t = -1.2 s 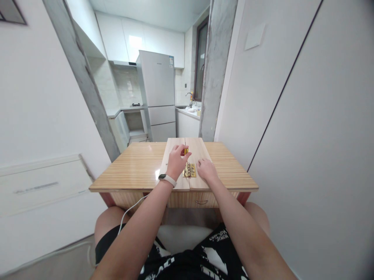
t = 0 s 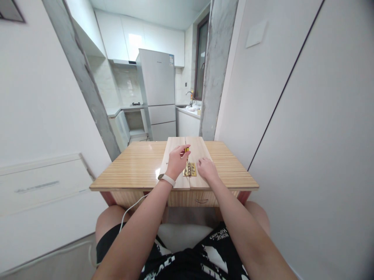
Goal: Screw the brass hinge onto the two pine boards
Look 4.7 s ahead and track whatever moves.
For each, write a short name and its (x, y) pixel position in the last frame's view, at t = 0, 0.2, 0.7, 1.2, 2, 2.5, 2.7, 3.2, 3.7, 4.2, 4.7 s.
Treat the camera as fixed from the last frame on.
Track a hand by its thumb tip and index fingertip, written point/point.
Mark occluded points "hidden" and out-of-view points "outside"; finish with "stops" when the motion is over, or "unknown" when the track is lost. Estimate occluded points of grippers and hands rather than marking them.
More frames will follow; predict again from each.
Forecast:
left hand: (189, 152)/(191, 147) (190, 152)/(191, 146) (191, 152)/(193, 145) (188, 152)/(191, 146) (191, 152)/(191, 149) (190, 152)/(192, 148) (192, 152)/(191, 148) (189, 152)/(191, 147) (189, 152)/(191, 147) (189, 149)/(190, 146) (187, 142)/(190, 150)

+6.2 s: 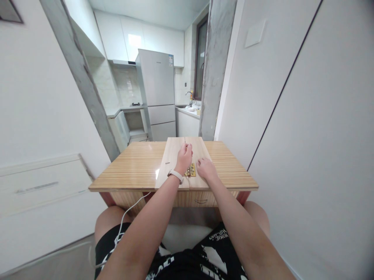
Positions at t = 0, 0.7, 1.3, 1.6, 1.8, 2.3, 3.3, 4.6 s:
yellow and black screwdriver: hidden hidden hidden hidden hidden (188, 159) (185, 157) (218, 169)
left hand: (191, 144)/(191, 151) (187, 146)/(189, 153) (184, 144)/(188, 150) (185, 146)/(188, 153) (186, 146)/(187, 153) (189, 148)/(187, 153) (187, 143)/(187, 149) (173, 162)/(174, 163)
right hand: (197, 163)/(198, 164) (197, 163)/(198, 164) (198, 163)/(199, 164) (198, 163)/(199, 164) (198, 163)/(199, 164) (198, 163)/(199, 164) (198, 161)/(199, 162) (225, 153)/(216, 162)

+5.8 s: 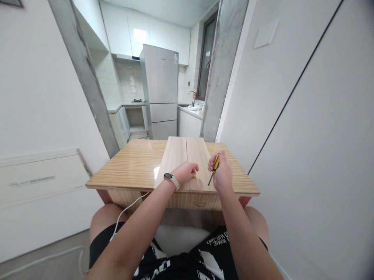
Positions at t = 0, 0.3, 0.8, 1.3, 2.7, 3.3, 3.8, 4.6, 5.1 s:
yellow and black screwdriver: (214, 168) (210, 162) (201, 156) (200, 157) (196, 157) (196, 157) stops
left hand: (192, 173)/(198, 173) (192, 174)/(199, 171) (192, 175)/(198, 169) (192, 176)/(198, 170) (192, 183)/(189, 164) (193, 182)/(190, 165) unknown
right hand: (222, 150)/(212, 161) (218, 144)/(208, 156) (209, 140)/(202, 150) (205, 141)/(200, 152) (202, 142)/(196, 146) (199, 143)/(194, 146) (198, 143)/(192, 147) (193, 146)/(193, 148) (194, 145)/(194, 148)

